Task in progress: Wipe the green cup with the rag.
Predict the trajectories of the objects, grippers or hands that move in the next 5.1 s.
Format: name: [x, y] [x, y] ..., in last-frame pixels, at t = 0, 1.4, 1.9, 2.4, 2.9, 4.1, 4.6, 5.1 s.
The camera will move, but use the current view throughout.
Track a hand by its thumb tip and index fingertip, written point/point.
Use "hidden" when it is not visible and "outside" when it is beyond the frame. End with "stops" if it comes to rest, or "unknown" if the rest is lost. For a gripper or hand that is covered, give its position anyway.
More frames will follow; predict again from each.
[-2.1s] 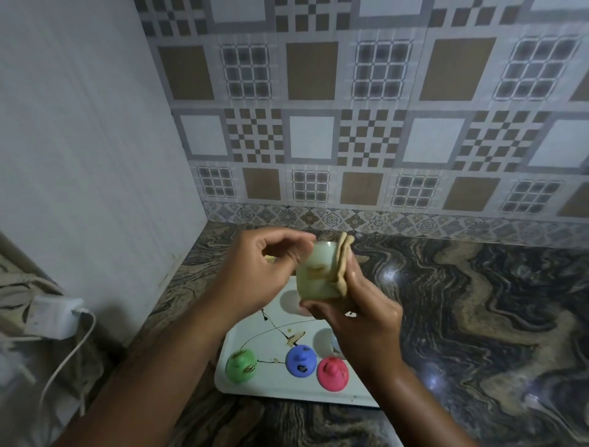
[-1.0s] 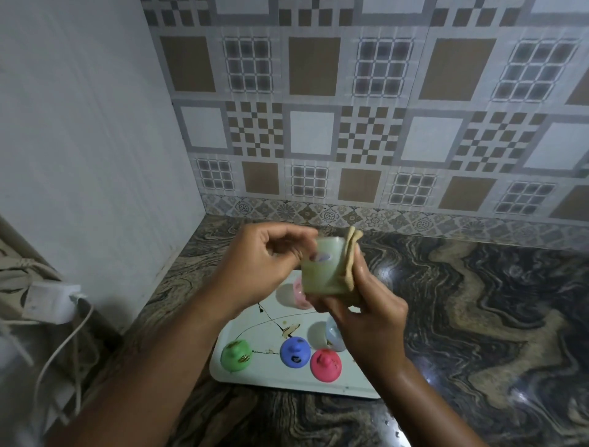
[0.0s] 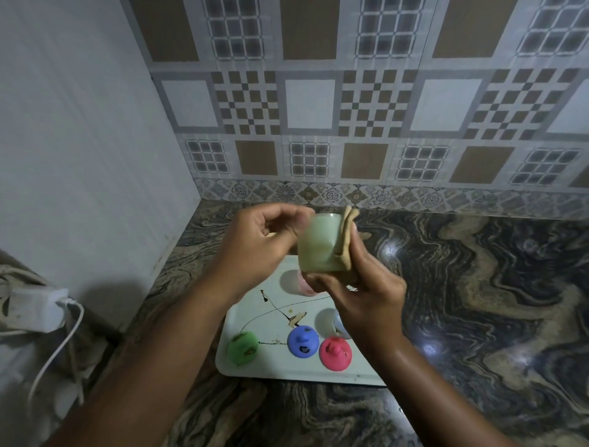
translucent green cup: [321, 242] [329, 240] [326, 245] [328, 237] [325, 245] [329, 237] [337, 237] [339, 242]
tan rag: [347, 243] [356, 241] [351, 244] [345, 237] [344, 238] [358, 247] [369, 245] [369, 248]
left hand: [310, 216]/[314, 213] [318, 216]/[321, 202] [324, 216]/[322, 212] [323, 216]/[324, 210] [321, 227]/[321, 222] [311, 216]/[315, 210] [319, 208]/[328, 215] [324, 213]/[331, 210]
right hand: [313, 265]/[353, 223] [323, 264]/[361, 220] [319, 268]/[359, 226] [318, 258]/[347, 219] [318, 265]/[347, 224] [322, 267]/[358, 220] [336, 266]/[351, 240] [334, 263]/[372, 224]

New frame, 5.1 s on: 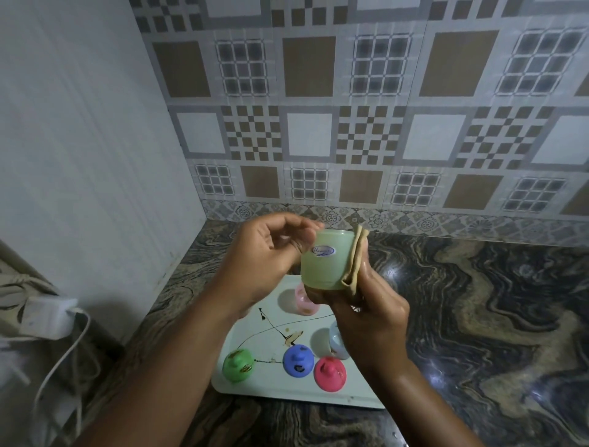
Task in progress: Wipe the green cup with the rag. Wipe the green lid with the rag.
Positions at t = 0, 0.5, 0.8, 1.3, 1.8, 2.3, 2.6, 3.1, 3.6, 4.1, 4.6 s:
translucent green cup: [327, 259] [312, 256] [300, 255] [279, 250] [282, 237] [289, 254] [288, 255] stops
tan rag: [354, 265] [329, 261] [321, 285] [305, 259] [299, 253] [302, 257] [304, 257] [281, 260] [265, 357] [268, 374] [287, 343]
green spouted lid: [238, 365] [238, 365] [238, 365] [238, 365] [238, 365] [238, 365] [238, 365] [238, 365] [245, 366] [245, 360] [276, 317]
left hand: [312, 232]/[319, 230] [304, 232]/[308, 232] [292, 237]/[293, 233] [278, 245]/[277, 242] [279, 244]/[281, 248] [282, 255]/[285, 255] [284, 257]/[286, 252] [253, 276]/[253, 272] [239, 358]/[239, 348] [235, 359]/[237, 352] [263, 326]/[261, 310]
right hand: [322, 278]/[358, 243] [323, 275]/[333, 241] [326, 283]/[328, 257] [314, 226]/[308, 249] [297, 223]/[299, 239] [303, 227]/[305, 234] [305, 228]/[306, 243] [293, 225]/[287, 250] [258, 335]/[260, 321] [264, 352]/[263, 334] [292, 321]/[285, 311]

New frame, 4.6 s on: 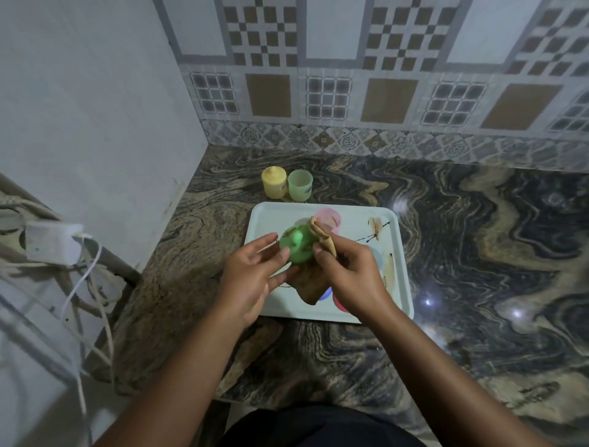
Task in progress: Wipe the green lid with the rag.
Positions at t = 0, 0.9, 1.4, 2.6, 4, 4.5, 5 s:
tan rag: [314, 269] [344, 236] [347, 228] [347, 223] [345, 222] [349, 218] [348, 218]
green spouted lid: [298, 244] [323, 221] [320, 219] [320, 220] [319, 225] [320, 222] [320, 217]
left hand: [287, 252]/[283, 237] [316, 220]/[337, 215] [323, 225]/[338, 214] [310, 221]/[329, 217] [309, 224]/[320, 208] [325, 231]/[312, 198] [322, 226]/[310, 196]
right hand: [319, 248]/[310, 237] [347, 240]/[342, 211] [352, 235]/[341, 210] [348, 230]/[343, 202] [346, 226]/[339, 200] [349, 223]/[339, 196] [349, 221]/[339, 194]

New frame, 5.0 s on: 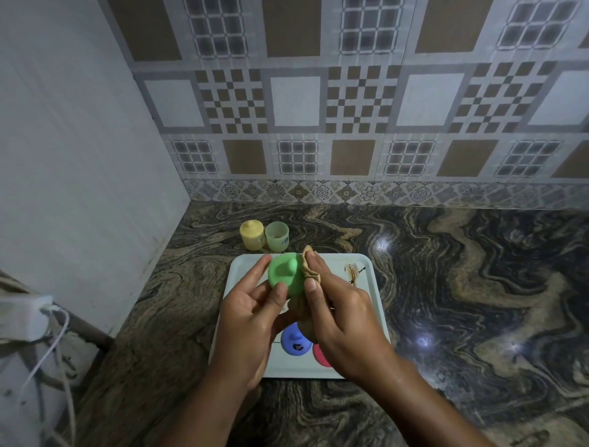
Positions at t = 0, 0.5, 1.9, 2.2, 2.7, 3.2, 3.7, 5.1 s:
tan rag: [309, 277] [309, 277] [309, 289] [306, 279] [301, 285] [311, 313] [307, 274] [303, 228]
green spouted lid: [287, 274] [285, 277] [291, 278] [284, 269] [280, 268] [299, 283] [266, 251] [279, 227]
left hand: [285, 286]/[276, 255] [287, 288]/[277, 255] [278, 281]/[279, 258] [283, 286]/[275, 252] [266, 277]/[269, 257] [284, 288]/[286, 267] [262, 248]/[259, 239] [280, 225]/[272, 215]
right hand: [308, 281]/[301, 253] [310, 281]/[303, 251] [311, 276]/[303, 251] [307, 283]/[298, 255] [305, 282]/[298, 253] [323, 269]/[306, 258] [313, 250]/[305, 246] [309, 202]/[312, 221]

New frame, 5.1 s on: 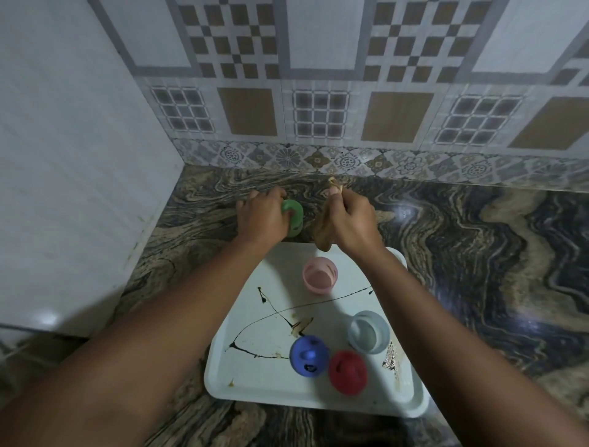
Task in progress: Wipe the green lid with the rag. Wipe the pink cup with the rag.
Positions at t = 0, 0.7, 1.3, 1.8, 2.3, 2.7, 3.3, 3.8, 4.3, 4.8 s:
tan rag: [323, 224] [365, 274] [368, 289] [382, 316] [394, 339] [398, 330] [400, 327] [398, 322] [395, 321] [377, 327]
translucent pink cup: [320, 276] [320, 277] [329, 286] [335, 309] [351, 315] [356, 317] [356, 312] [357, 323] [353, 318] [343, 329]
left hand: [292, 209]/[283, 195] [302, 293]/[318, 279] [315, 276]/[321, 272] [325, 277]/[331, 259] [320, 286]/[333, 271] [334, 295]/[339, 258] [332, 280]/[339, 274] [341, 286]/[349, 296] [333, 284]/[338, 292] [342, 282]/[349, 299]
right hand: [335, 188]/[336, 214] [380, 236]/[363, 263] [394, 256]/[369, 275] [325, 354]/[345, 338] [337, 355]/[359, 359] [358, 361]/[372, 319] [351, 356]/[373, 297] [335, 355]/[380, 300] [337, 354]/[390, 290] [326, 356]/[386, 294]

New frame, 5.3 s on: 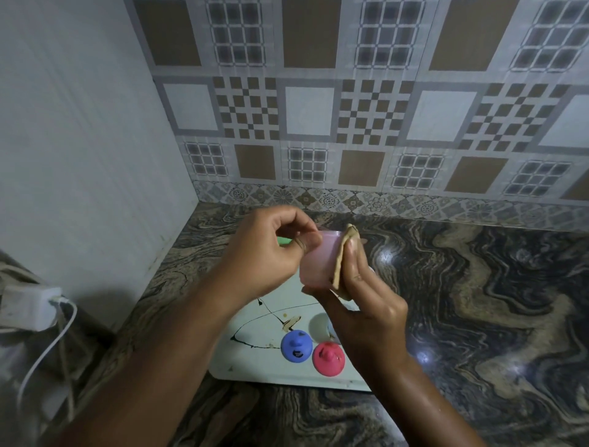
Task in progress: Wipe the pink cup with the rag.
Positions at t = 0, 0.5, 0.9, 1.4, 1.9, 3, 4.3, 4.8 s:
tan rag: [341, 261] [340, 262] [331, 260] [351, 256] [351, 258] [336, 259] [335, 291] [337, 247]
translucent pink cup: [319, 260] [318, 262] [312, 258] [323, 247] [322, 247] [316, 250] [315, 265] [308, 237]
left hand: [316, 235]/[319, 235] [317, 237]/[318, 238] [307, 233]/[311, 233] [312, 223]/[318, 215] [307, 227]/[316, 219] [306, 232]/[315, 226] [300, 242]/[304, 237] [295, 245]/[295, 245]
right hand: [312, 281]/[347, 241] [305, 286]/[342, 241] [307, 278]/[336, 241] [318, 274]/[361, 227] [330, 279]/[361, 232] [312, 276]/[342, 231] [345, 257]/[347, 226] [334, 235]/[341, 212]

